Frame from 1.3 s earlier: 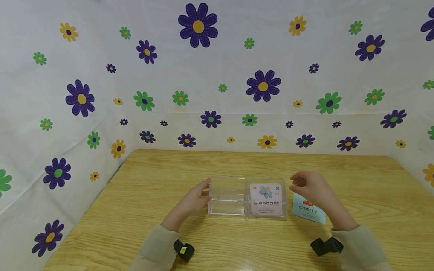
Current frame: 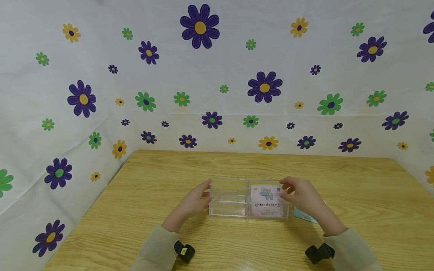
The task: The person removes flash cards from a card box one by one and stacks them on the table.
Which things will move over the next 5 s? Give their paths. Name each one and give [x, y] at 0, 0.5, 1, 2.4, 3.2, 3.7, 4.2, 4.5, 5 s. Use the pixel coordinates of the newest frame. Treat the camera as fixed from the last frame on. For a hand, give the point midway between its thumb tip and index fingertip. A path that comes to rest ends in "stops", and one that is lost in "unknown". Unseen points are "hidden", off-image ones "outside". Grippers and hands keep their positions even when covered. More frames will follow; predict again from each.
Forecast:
pink elephant flash card: [267, 201] [267, 201] [268, 202] [270, 202] [271, 197] [273, 192] [277, 188] [281, 187] [290, 189]
right hand: [269, 185] [269, 187] [269, 188] [273, 185] [275, 181] [278, 179] [284, 176] [288, 175] [295, 177]

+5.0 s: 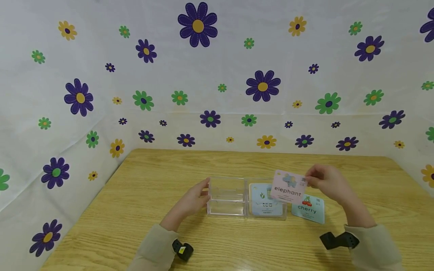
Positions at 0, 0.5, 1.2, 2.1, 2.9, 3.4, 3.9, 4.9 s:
pink elephant flash card: [288, 187] [296, 188] [307, 191] [309, 200] [309, 205] stops
right hand: [293, 176] [300, 177] [311, 178] [310, 187] [310, 191] stops

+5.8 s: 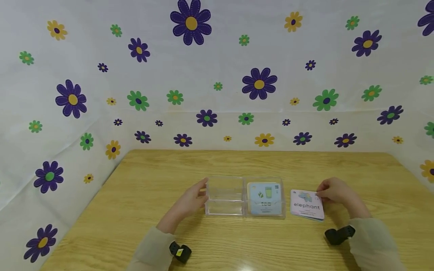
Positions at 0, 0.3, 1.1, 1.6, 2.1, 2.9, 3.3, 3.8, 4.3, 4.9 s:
right hand: [305, 191] [303, 192] [304, 192] [304, 193] [304, 193] [304, 194] [303, 189] [289, 179] [272, 181] [267, 184]

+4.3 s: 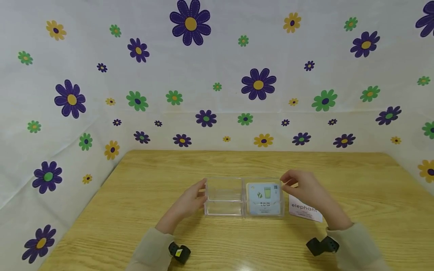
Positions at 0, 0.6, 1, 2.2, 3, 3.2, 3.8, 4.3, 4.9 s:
blue tea flash card: [264, 199] [264, 199] [264, 199] [264, 200] [265, 197] [266, 193] [273, 187] [279, 186] [284, 187]
right hand: [271, 181] [266, 185] [265, 185] [266, 185] [269, 180] [270, 177] [279, 172] [285, 172] [290, 173]

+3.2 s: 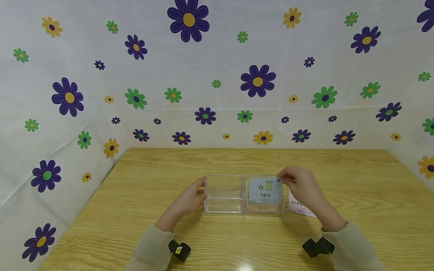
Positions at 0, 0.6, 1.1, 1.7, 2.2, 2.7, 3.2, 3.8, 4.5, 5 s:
blue tea flash card: [266, 190] [272, 184] [278, 184] [284, 185] [287, 185] [294, 186] [303, 188] [306, 194] [305, 198] [305, 200]
right hand: [270, 175] [278, 170] [284, 170] [290, 171] [293, 171] [298, 172] [306, 173] [307, 179] [306, 183] [306, 186]

